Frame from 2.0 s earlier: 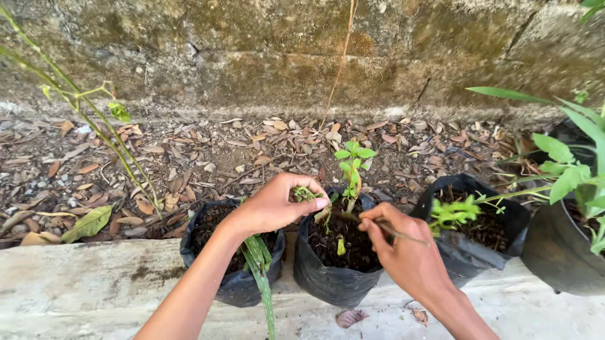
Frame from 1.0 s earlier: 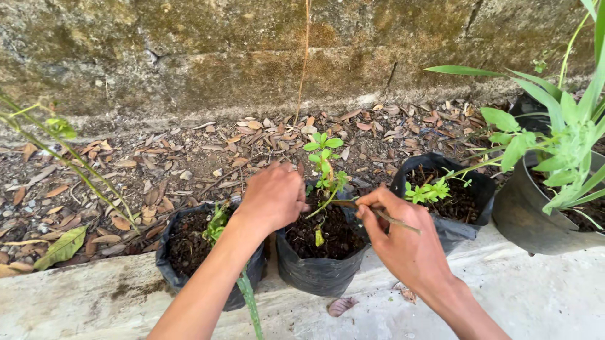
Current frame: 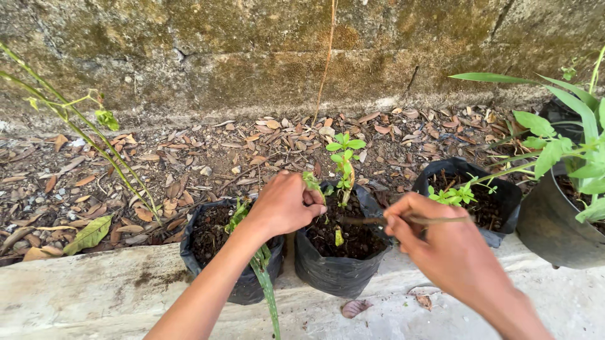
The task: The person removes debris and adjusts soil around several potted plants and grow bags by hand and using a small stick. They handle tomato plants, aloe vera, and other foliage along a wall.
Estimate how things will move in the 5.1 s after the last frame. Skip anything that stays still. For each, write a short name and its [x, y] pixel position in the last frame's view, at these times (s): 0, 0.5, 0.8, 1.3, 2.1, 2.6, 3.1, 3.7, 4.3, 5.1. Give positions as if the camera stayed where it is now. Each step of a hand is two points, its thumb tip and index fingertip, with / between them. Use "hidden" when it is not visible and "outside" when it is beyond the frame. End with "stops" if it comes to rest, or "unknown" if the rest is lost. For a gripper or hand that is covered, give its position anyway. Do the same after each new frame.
thin wooden stick: [405, 220] [383, 217] [396, 218] [380, 225] [397, 217] [404, 218] [390, 227] [439, 197] [387, 302] [392, 277]
small wilted seedling: [317, 191] [312, 190] [314, 192] [315, 193] [315, 217] [321, 201] [305, 199] [304, 201] [308, 198] [311, 193]
left hand: [323, 211]/[318, 208] [318, 211]/[316, 206] [318, 213]/[315, 208] [319, 214]/[314, 210] [315, 232]/[315, 211] [328, 225]/[319, 212] [318, 219]/[313, 207] [322, 220]/[316, 209] [319, 217]/[314, 208] [321, 214]/[315, 206]
right hand: [390, 220]/[390, 217] [365, 223]/[362, 221] [379, 222]/[378, 221] [365, 229]/[360, 227] [382, 220]/[379, 219] [388, 220]/[387, 216] [375, 227]/[369, 221] [416, 192]/[411, 183] [401, 283]/[386, 256] [332, 225]/[333, 213]

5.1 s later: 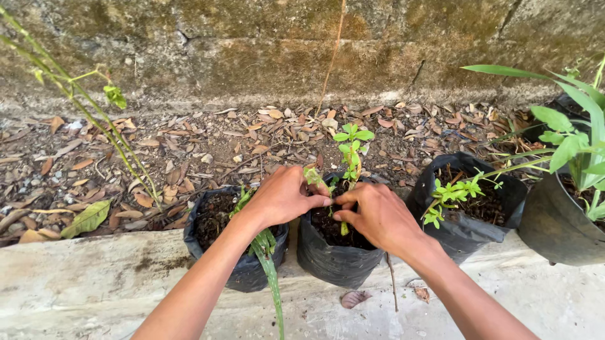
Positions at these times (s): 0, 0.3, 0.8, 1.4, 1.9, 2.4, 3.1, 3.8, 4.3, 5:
small wilted seedling: [318, 183] [324, 188] [322, 191] [323, 197] [336, 183] stops
left hand: [326, 204]/[320, 197] [325, 209]/[324, 198] [320, 215]/[323, 196] [317, 215]/[320, 195] [308, 203]/[310, 186] [311, 199]/[307, 190] [311, 202]/[307, 193] [312, 203]/[307, 196] [311, 203]/[306, 196] [319, 210]/[315, 208]
right hand: [337, 216]/[338, 204] [333, 216]/[334, 208] [336, 216]/[334, 211] [334, 219]/[332, 211] [365, 226]/[351, 211] [378, 205]/[374, 198] [356, 199]/[357, 188] [374, 209]/[356, 205] [360, 223]/[353, 210] [381, 196]/[371, 190]

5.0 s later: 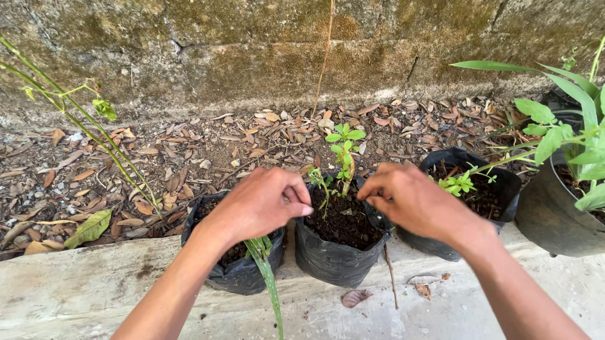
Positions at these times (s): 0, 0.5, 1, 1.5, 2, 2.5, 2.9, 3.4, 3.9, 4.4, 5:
thin wooden stick: [389, 265] [389, 265] [389, 265] [389, 265] [389, 265] [389, 265] [389, 265] [387, 269] [428, 296] [435, 231] [196, 205]
left hand: [311, 212]/[309, 210] [337, 263]/[328, 248] [336, 259]/[329, 247] [319, 278]/[323, 255] [325, 278]/[323, 240] [328, 274]/[326, 235] [333, 254]/[329, 225] [323, 235]/[323, 219] [318, 229]/[315, 210] [236, 200]/[236, 180] [191, 239]/[189, 225]
right hand: [373, 196]/[364, 190] [354, 219]/[351, 210] [392, 157]/[387, 146] [367, 225]/[340, 227] [373, 218]/[354, 219] [379, 218]/[363, 220] [389, 213]/[399, 214] [387, 254]/[397, 232] [421, 254]/[416, 235] [458, 237]/[420, 214] [235, 195]/[232, 184]

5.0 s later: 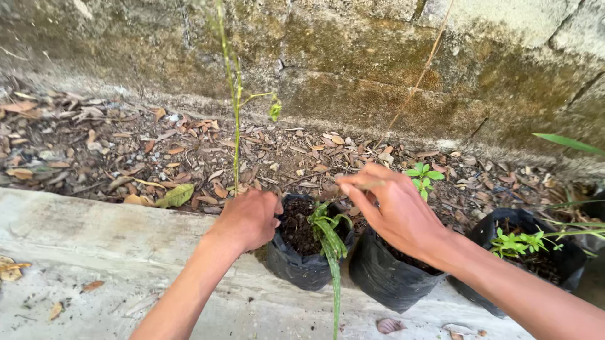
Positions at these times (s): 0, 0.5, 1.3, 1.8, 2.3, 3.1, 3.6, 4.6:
thin wooden stick: [348, 189] [321, 200] [335, 203] [389, 165] [394, 170] [408, 169] [401, 172] [383, 168]
aloe vera plant: [328, 236] [328, 236] [328, 236] [325, 233] [317, 229] [320, 224] [323, 226] [324, 229]
left hand: [277, 224]/[275, 212] [290, 223]/[288, 212] [294, 229]/[291, 219] [315, 230]/[323, 213] [286, 213]/[300, 200] [297, 222]/[322, 199] [328, 201]/[321, 184] [322, 191]/[320, 189]
right hand: [348, 192]/[341, 183] [323, 196]/[324, 198] [328, 202]/[330, 211] [387, 163]/[388, 166] [391, 166]/[393, 168] [400, 169]/[403, 174] [394, 171]/[393, 172] [378, 169]/[384, 177]

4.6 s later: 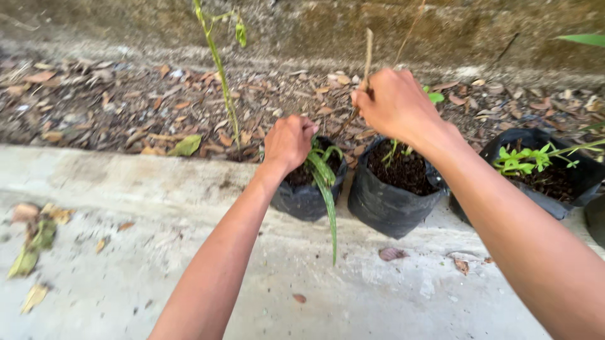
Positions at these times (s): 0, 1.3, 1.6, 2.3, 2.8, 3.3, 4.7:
thin wooden stick: [363, 93] [367, 98] [373, 97] [376, 125] [387, 111] [390, 119] [363, 107]
aloe vera plant: [320, 167] [325, 166] [333, 164] [329, 173] [328, 166] [322, 149] [311, 144]
left hand: [314, 128]/[314, 127] [305, 150]/[313, 142] [315, 156]/[331, 146] [307, 204]/[339, 191] [335, 163]/[336, 156] [323, 130]/[314, 128] [313, 133]/[308, 133]
right hand: [360, 95]/[370, 105] [360, 102]/[375, 101] [366, 105]/[377, 113] [369, 131]/[374, 132] [381, 116]/[380, 120] [382, 123]/[382, 135] [360, 111]/[357, 122]

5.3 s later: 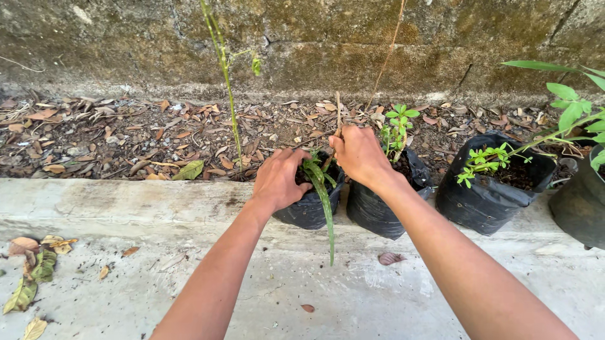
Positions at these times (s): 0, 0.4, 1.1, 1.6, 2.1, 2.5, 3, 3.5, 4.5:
thin wooden stick: [337, 134] [346, 120] [352, 130] [359, 122] [357, 130] [356, 126] [361, 131] [357, 136] [340, 141]
aloe vera plant: [316, 174] [318, 173] [315, 173] [324, 167] [323, 166] [319, 162] [319, 162] [319, 164] [316, 167]
left hand: [310, 187]/[307, 159] [309, 178]/[305, 160] [304, 183]/[321, 167] [321, 209]/[306, 197] [308, 195]/[306, 181] [299, 173]/[301, 170] [302, 170]/[305, 169] [298, 201]/[301, 196] [278, 187]/[283, 187]
right hand: [332, 137]/[341, 146] [339, 124]/[346, 134] [348, 136]/[353, 148] [354, 131]/[357, 144] [353, 136]/[355, 147] [352, 135]/[355, 148] [355, 138]/[355, 149] [351, 143]/[353, 156] [337, 149]/[347, 159]

